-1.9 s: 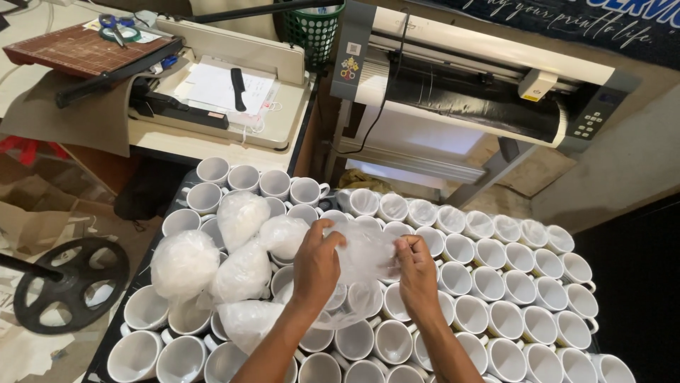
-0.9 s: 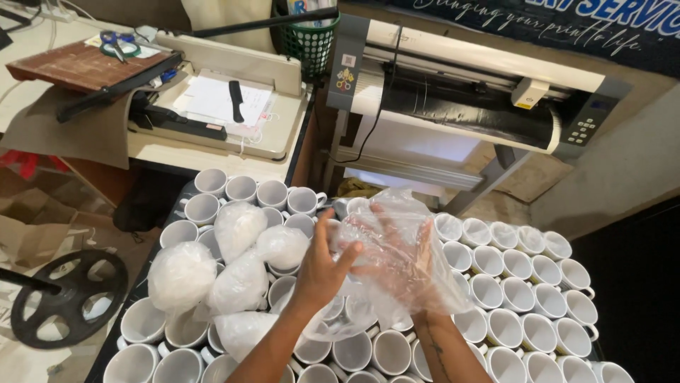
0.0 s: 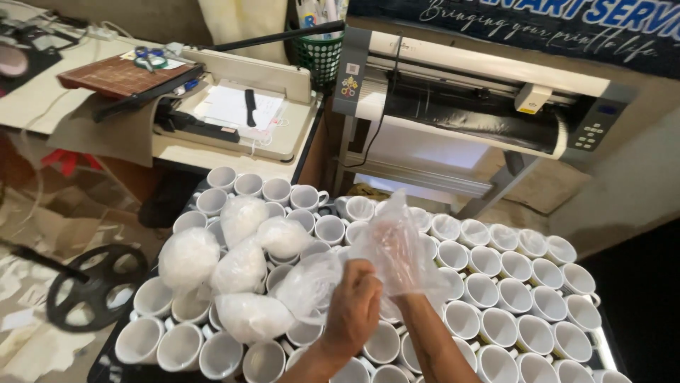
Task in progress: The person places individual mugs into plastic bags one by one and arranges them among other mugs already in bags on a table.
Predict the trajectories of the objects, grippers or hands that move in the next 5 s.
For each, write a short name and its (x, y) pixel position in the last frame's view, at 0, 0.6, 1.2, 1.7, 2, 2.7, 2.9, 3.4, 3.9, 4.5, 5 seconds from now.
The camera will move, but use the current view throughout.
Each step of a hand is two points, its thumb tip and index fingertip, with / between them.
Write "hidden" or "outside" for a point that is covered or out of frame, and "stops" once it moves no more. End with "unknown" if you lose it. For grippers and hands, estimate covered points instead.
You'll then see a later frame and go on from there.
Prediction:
white mug with yellow print: (305, 198) (305, 198) (305, 198) (305, 198) (314, 203) (327, 198) (344, 188) (339, 246) (362, 244) (366, 231) (346, 235)
clear plastic bag: (398, 250) (349, 262) (304, 252) (305, 264) (306, 256) (311, 253) (319, 255) (333, 257) (359, 232) (366, 226) (357, 231)
left hand: (379, 288)/(377, 287) (323, 274)/(319, 250) (271, 252)/(290, 229) (274, 255)/(289, 231) (278, 255)/(291, 230) (280, 249)/(293, 223) (288, 248)/(299, 219) (316, 260)/(326, 222) (343, 293)/(349, 273) (322, 266)/(331, 255) (327, 222)/(340, 209)
right hand: (392, 229)/(377, 214) (327, 309)/(325, 298) (306, 297)/(305, 244) (324, 198)/(325, 201) (308, 207)/(326, 186) (324, 203)/(345, 184) (347, 206)/(369, 180) (344, 304)/(332, 269) (344, 276)/(374, 246) (353, 265)/(389, 219) (350, 279)/(360, 231)

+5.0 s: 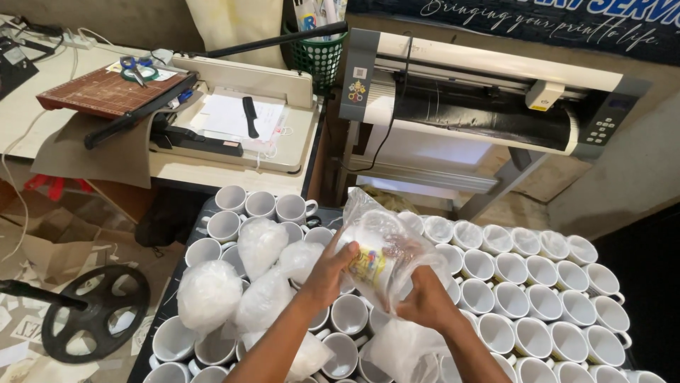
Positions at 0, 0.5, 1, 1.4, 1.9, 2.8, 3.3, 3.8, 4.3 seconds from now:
white mug with yellow print: (375, 255) (352, 255) (347, 264) (345, 267) (349, 261) (357, 271) (354, 263) (353, 263) (358, 268)
clear plastic bag: (385, 250) (370, 254) (376, 262) (374, 266) (378, 258) (366, 263) (369, 245) (355, 240) (379, 250)
crumpled bunch of plastic bags: (404, 347) (404, 347) (404, 347) (410, 326) (395, 321) (387, 329) stops
left hand: (355, 245)/(362, 225) (325, 238)/(347, 240) (317, 246)/(345, 243) (311, 249)/(337, 247) (318, 244)/(344, 240) (324, 255)/(349, 254) (321, 253)/(348, 245) (320, 255)/(350, 244) (330, 253)/(363, 248)
right hand: (381, 302)/(388, 250) (388, 277)/(394, 238) (434, 249)/(432, 235) (392, 349)/(389, 325) (382, 327)/(381, 330) (365, 250)/(367, 189) (361, 298)/(359, 248) (413, 250)/(422, 217) (396, 281)/(381, 272)

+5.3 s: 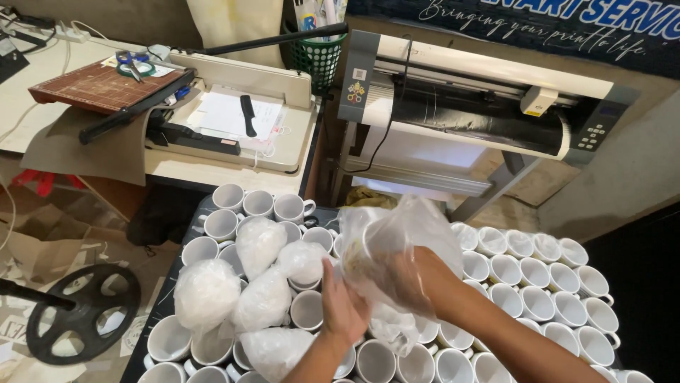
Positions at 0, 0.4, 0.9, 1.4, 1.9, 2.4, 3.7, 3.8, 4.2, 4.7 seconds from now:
white mug with yellow print: (372, 253) (375, 250) (374, 281) (368, 277) (372, 289) (372, 286) (367, 275) (366, 273) (364, 277) (355, 273)
clear plastic bag: (398, 253) (402, 250) (386, 259) (378, 272) (382, 276) (382, 275) (365, 269) (363, 269) (360, 271) (352, 268)
left hand: (326, 262)/(370, 254) (391, 297)/(401, 296) (344, 260)/(377, 256) (336, 262)/(372, 254) (344, 265)/(375, 255) (339, 262)/(376, 256) (339, 256)/(371, 257) (330, 252)/(366, 250) (328, 256)/(357, 253) (327, 260)/(346, 257)
right hand: (379, 280)/(376, 273) (384, 277)/(384, 268) (394, 272)/(383, 262) (389, 302)/(380, 245) (397, 295)/(403, 200) (401, 311)/(414, 220) (362, 309)/(369, 284) (382, 295)/(392, 275) (374, 302)/(381, 285) (353, 298)/(375, 240)

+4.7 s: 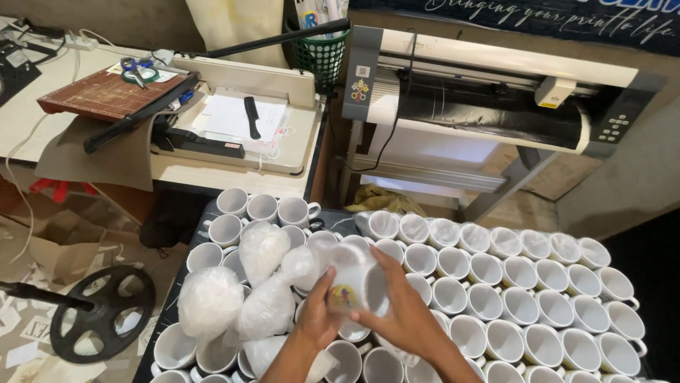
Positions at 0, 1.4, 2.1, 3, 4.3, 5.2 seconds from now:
white mug with yellow print: (356, 284) (349, 223) stops
clear plastic bag: (354, 279) (349, 221) stops
crumpled bunch of plastic bags: (395, 345) (395, 345) (395, 345) (408, 334) stops
left hand: (329, 269)/(349, 265) (331, 225)/(336, 219) (323, 212)/(321, 204) (411, 343)/(407, 315) (395, 360)/(404, 309) (391, 353)/(399, 343)
right hand: (354, 311)/(377, 249) (360, 213)/(357, 199) (380, 219)/(379, 210) (422, 334)/(420, 324) (396, 345)/(397, 327) (517, 344)/(519, 332)

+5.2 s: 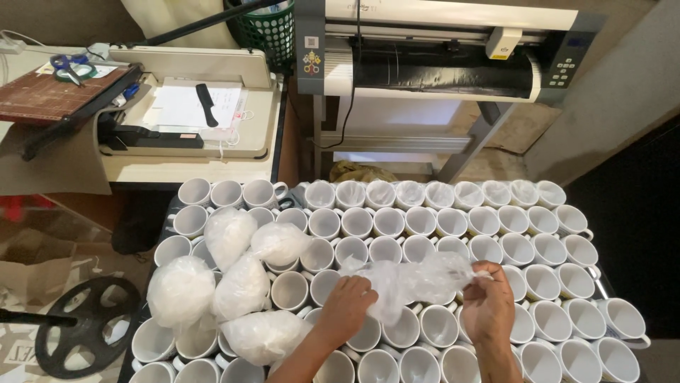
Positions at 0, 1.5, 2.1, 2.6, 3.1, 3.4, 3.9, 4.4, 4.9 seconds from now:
white mug with yellow print: (259, 194) (259, 194) (259, 194) (259, 194) (268, 193) (277, 182) (288, 163) (348, 190) (346, 218)
clear plastic bag: (436, 277) (315, 231) (274, 213) (293, 216) (287, 213) (291, 214) (295, 219) (325, 221) (339, 211)
left hand: (365, 305)/(372, 294) (300, 214)/(300, 214) (248, 202)/(254, 179) (260, 229)/(263, 204) (261, 231)/(264, 204) (263, 232)/(266, 204) (265, 232)/(269, 204) (301, 216)/(302, 177) (363, 253)/(378, 221)
right hand: (477, 278)/(478, 267) (314, 223)/(317, 215) (299, 239)/(284, 208) (269, 176)/(264, 165) (271, 183)/(271, 183) (279, 170)/(279, 169) (301, 152)/(299, 150) (364, 204)/(360, 191) (371, 236)/(369, 225)

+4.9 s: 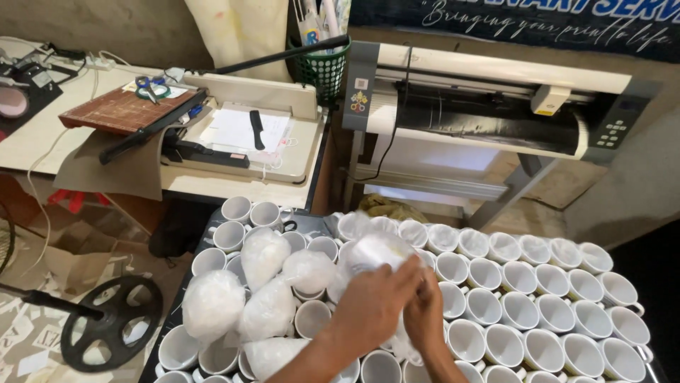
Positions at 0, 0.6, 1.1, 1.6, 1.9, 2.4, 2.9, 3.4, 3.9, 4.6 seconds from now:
white mug with yellow print: (379, 261) (424, 256) (399, 272) (383, 293) (388, 304) (381, 275) (377, 270) (383, 265) (390, 273) (383, 280)
clear plastic bag: (374, 253) (412, 253) (411, 278) (399, 292) (395, 290) (386, 260) (384, 245) (405, 256) (412, 259) (410, 260)
left hand: (396, 303)/(415, 272) (434, 358)/(450, 347) (358, 235)/(388, 228) (367, 248)/(398, 259) (360, 247)/(399, 261) (343, 245)/(381, 239) (340, 244)/(375, 238) (354, 232)/(394, 254) (370, 261)/(375, 260) (359, 255)/(387, 256)
right hand: (403, 282)/(402, 271) (375, 341)/(372, 325) (402, 310)/(394, 291) (424, 289)/(408, 270) (423, 310)/(397, 294) (397, 233)/(413, 197) (403, 235)/(407, 229) (398, 290)/(385, 278) (393, 283)/(389, 270) (394, 291)/(382, 275)

